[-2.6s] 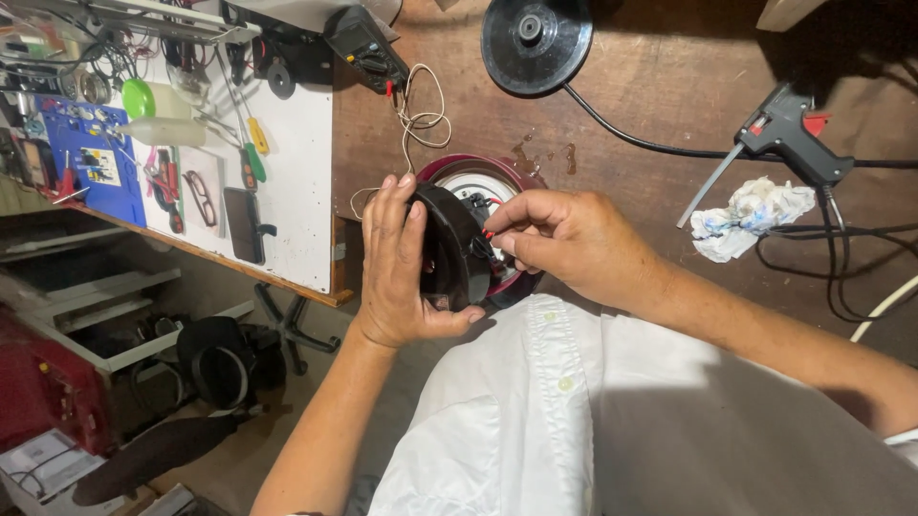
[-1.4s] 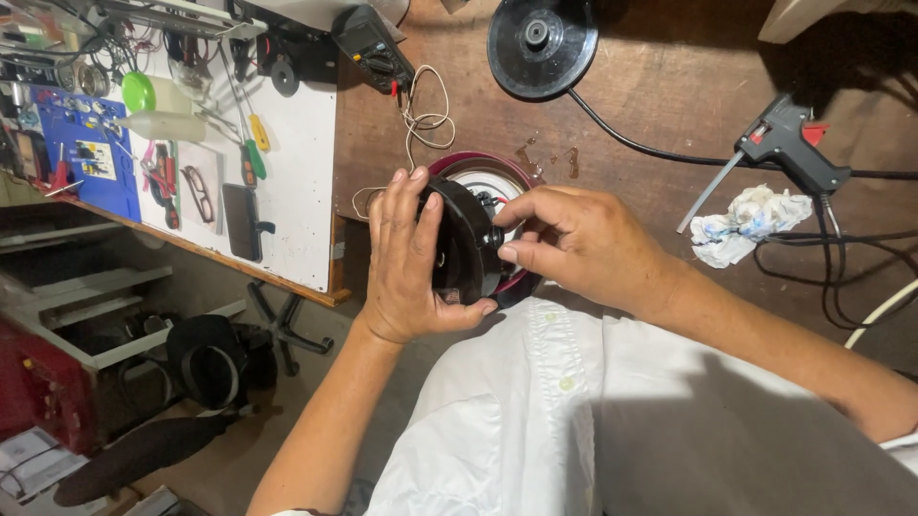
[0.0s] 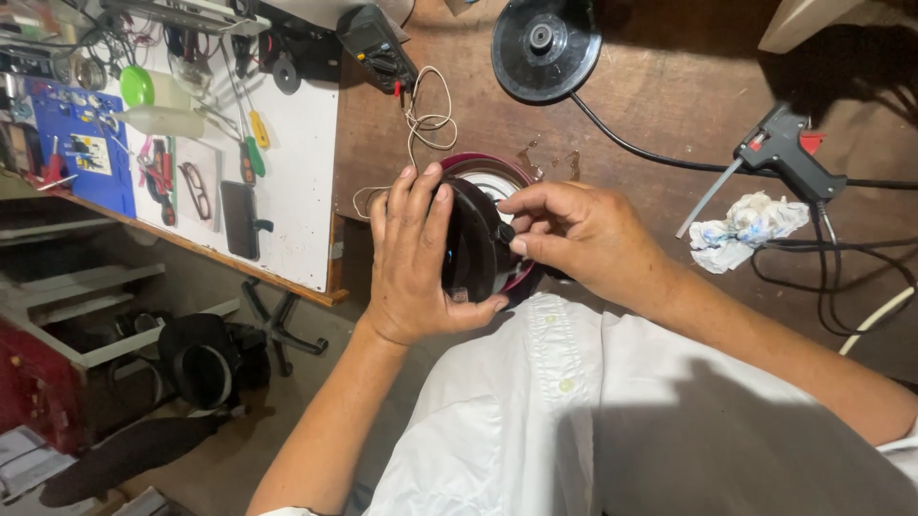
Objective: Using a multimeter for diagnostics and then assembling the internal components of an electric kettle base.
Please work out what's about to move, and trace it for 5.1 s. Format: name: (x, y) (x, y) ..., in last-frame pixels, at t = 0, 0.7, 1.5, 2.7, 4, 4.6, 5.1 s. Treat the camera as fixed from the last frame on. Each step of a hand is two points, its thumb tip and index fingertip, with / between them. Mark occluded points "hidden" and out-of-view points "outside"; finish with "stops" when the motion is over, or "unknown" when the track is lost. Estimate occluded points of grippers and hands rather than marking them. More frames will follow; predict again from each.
black plastic kettle bottom cover: (466, 241) (471, 248) (466, 243) (456, 267) (409, 269) (407, 275) (407, 277)
small black switch knob: (505, 232) (502, 239) (501, 239) (501, 237) (485, 221) stops
left hand: (514, 299)/(452, 187) (512, 309)/(452, 209) (510, 304)/(444, 197) (478, 302)/(469, 194) (430, 184)/(467, 221) (432, 189)/(470, 228) (435, 197)/(467, 231)
right hand: (516, 245)/(504, 214) (511, 247)/(514, 243) (516, 235)/(513, 238) (512, 233)/(496, 219) (495, 225)/(492, 220) stops

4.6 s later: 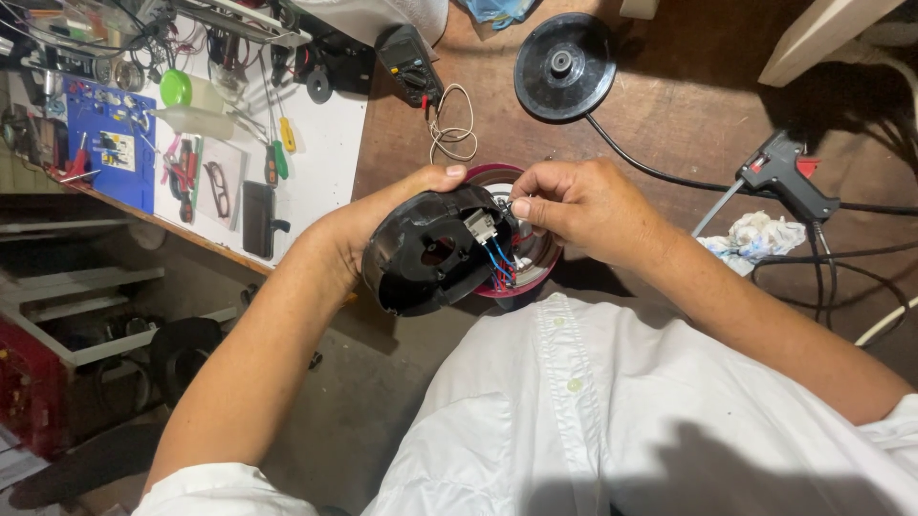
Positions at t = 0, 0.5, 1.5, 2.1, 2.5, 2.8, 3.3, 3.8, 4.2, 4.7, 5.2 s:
black plastic kettle bottom cover: (430, 249) (432, 249) (444, 267) (438, 261) (437, 261) (437, 261) (438, 265) stops
small black switch knob: (505, 205) (506, 207) (510, 219) (513, 219) (513, 220) (513, 221) (516, 224) (517, 227) (517, 230) (518, 222) (514, 221)
left hand: (463, 166)/(490, 213) (466, 171)/(488, 214) (490, 223)/(499, 202) (479, 201)/(492, 212) (480, 200)/(484, 218) (481, 199)/(486, 219) (478, 216)/(502, 212) (469, 202)/(488, 222) (473, 203)/(483, 225) (481, 211)/(489, 227) (482, 215)/(498, 216)
right hand: (514, 208)/(514, 208) (514, 208)/(513, 205) (520, 224)/(518, 222) (518, 228)/(508, 210) (516, 225)/(506, 205) (516, 228)/(508, 207) (516, 233)/(509, 217) (523, 236)/(509, 214) (520, 230)/(514, 220) (521, 219)/(532, 234) (519, 226)/(524, 223)

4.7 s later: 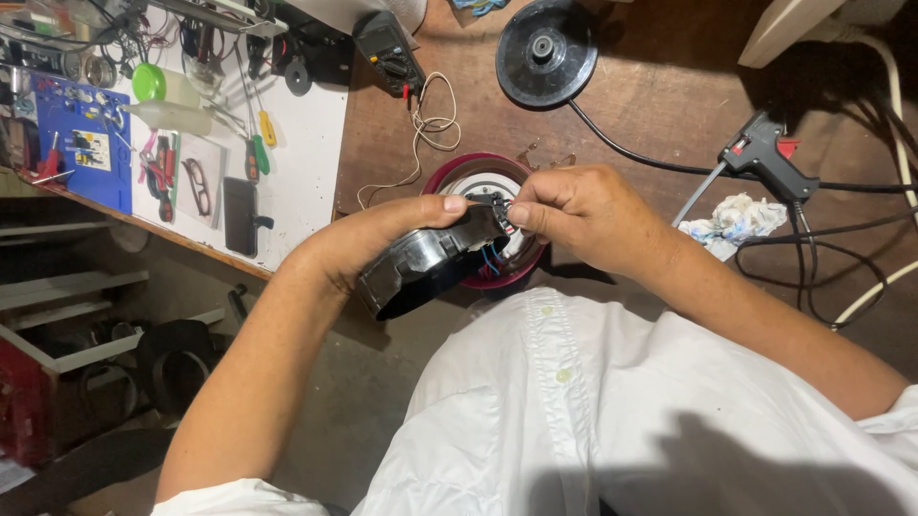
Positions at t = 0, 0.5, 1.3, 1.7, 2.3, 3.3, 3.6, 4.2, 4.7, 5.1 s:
black plastic kettle bottom cover: (427, 261) (426, 262) (425, 263) (423, 263) (425, 270) (473, 234) (485, 227) (485, 233) (488, 238) (495, 239)
red electric kettle body: (486, 195) (486, 195) (486, 195) (486, 195) (486, 195) (514, 201) (532, 194) (539, 188) (533, 194) (534, 195)
small black switch knob: (503, 212) (500, 211) (505, 223) (504, 223) (495, 239) (515, 232) (517, 251) (520, 250) (527, 249) (531, 246)
left hand: (465, 202)/(474, 218) (466, 205)/(484, 207) (459, 207)/(480, 216) (457, 206)/(475, 225) (426, 234)/(488, 209) (503, 276)/(463, 172) (516, 275)/(475, 170) (517, 287)/(480, 184) (509, 300)/(519, 211) (512, 301)/(516, 205)
right hand: (506, 209)/(518, 224) (505, 216)/(510, 213) (510, 227)/(502, 216) (509, 222)/(504, 216) (504, 242)/(491, 220) (506, 256)/(517, 168) (510, 263)/(525, 175) (515, 275)/(529, 188) (522, 282)/(526, 194) (525, 280)/(528, 193)

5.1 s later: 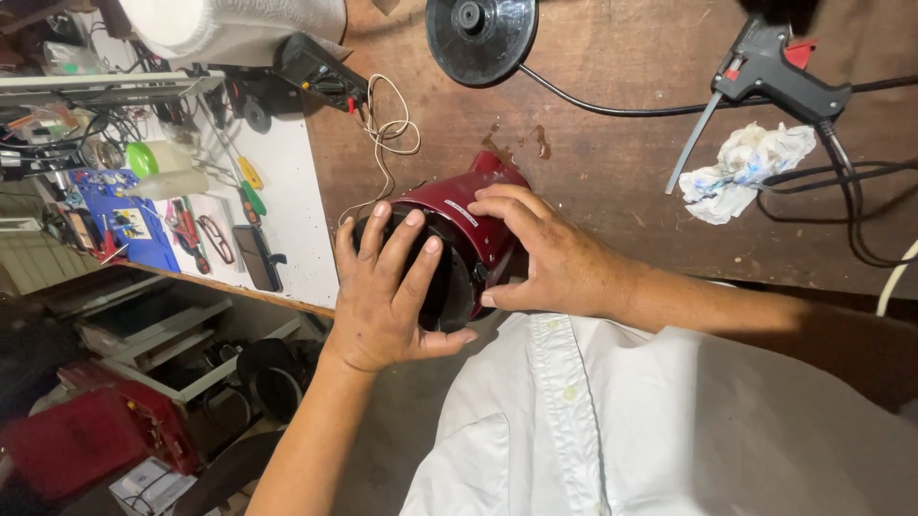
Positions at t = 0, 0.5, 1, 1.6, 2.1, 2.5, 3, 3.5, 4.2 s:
left hand: (478, 330)/(444, 240) (480, 329)/(435, 241) (478, 328)/(426, 236) (484, 326)/(425, 236) (487, 329)/(429, 240) (484, 328)/(421, 239) (481, 329)/(417, 239) stops
right hand: (489, 303)/(469, 210) (490, 303)/(470, 210) (480, 297)/(465, 206) (484, 271)/(476, 253) (488, 265)/(480, 259) (496, 266)/(484, 259) (484, 267)/(473, 265) (488, 262)/(475, 265) (477, 269)/(471, 252)

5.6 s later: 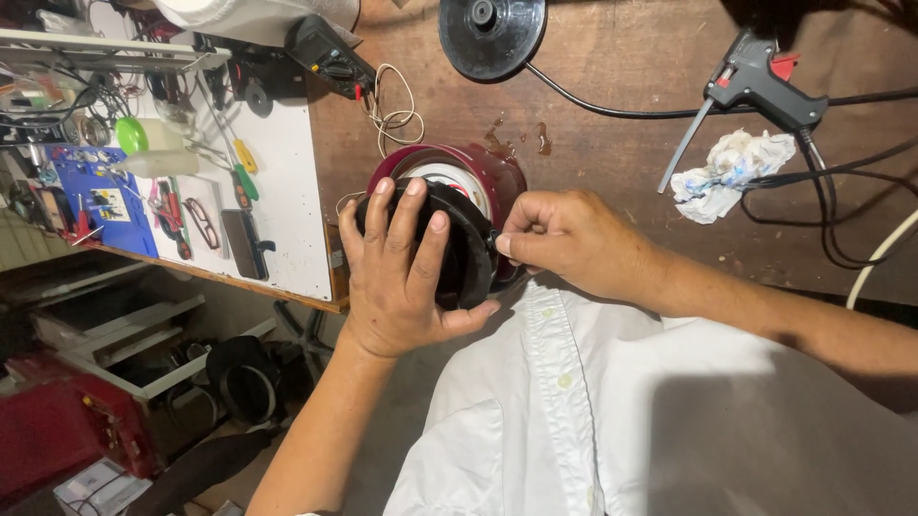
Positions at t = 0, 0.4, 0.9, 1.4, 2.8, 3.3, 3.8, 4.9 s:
black plastic kettle bottom cover: (453, 248) (453, 247) (449, 246) (449, 246) (449, 244) (452, 245) (443, 227) (443, 217)
red electric kettle body: (476, 186) (475, 187) (472, 187) (471, 188) (470, 187) (470, 188) (484, 189) (493, 200)
small black switch knob: (495, 239) (493, 240) (488, 236) (489, 238) (487, 232) (490, 232) (487, 212) hidden
left hand: (497, 304)/(441, 217) (497, 303)/(439, 208) (493, 301)/(430, 196) (496, 301)/(435, 202) (497, 299)/(429, 210) (500, 297)/(434, 211) (494, 274)/(426, 175) (490, 255)/(406, 161)
right hand: (501, 242)/(513, 254) (500, 245)/(504, 238) (501, 234)/(493, 226) (493, 236)/(506, 246) (497, 237)/(504, 241) (495, 232)/(511, 250) (506, 221)/(504, 210) (517, 255)/(523, 251)

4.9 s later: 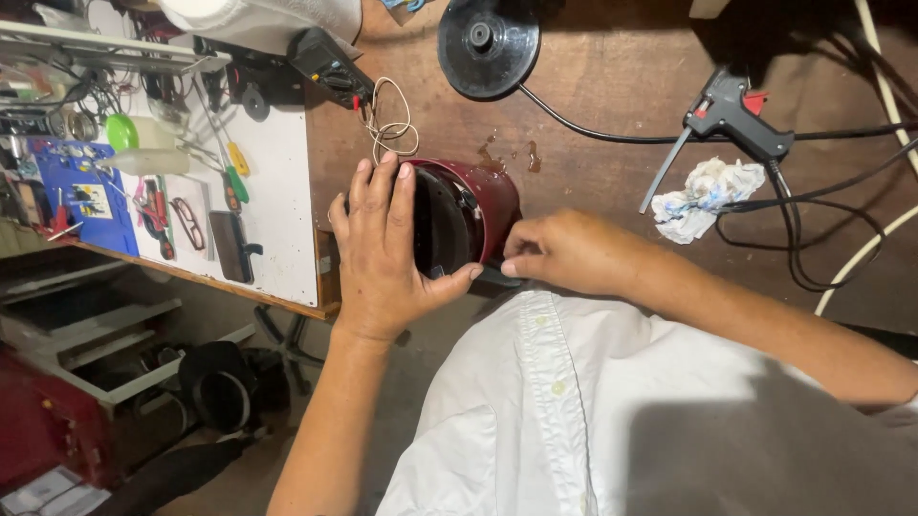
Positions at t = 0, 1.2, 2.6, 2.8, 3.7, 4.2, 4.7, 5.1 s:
black plastic kettle bottom cover: (439, 222) (426, 251) (430, 244) (429, 244) (428, 247) (432, 231) (435, 217) (431, 211)
red electric kettle body: (488, 208) (452, 213) (452, 213) (452, 213) (452, 213) (452, 213) (471, 208) (489, 196)
small black switch knob: hidden (464, 235) (463, 226) (461, 226) (510, 198) (560, 183) (554, 187) (554, 187)
left hand: (482, 261)/(405, 167) (475, 305)/(396, 216) (482, 289)/(399, 197) (481, 290)/(397, 198) (480, 291)/(397, 200) (483, 268)/(395, 179) (483, 247)/(397, 162) (479, 241)/(395, 154)
right hand: (508, 263)/(513, 259) (477, 237)/(481, 239) (475, 228)/(479, 231) (475, 230)/(479, 231) (520, 197)/(526, 204) (566, 182)/(585, 183) (518, 272)/(516, 257) (483, 285)/(506, 283)

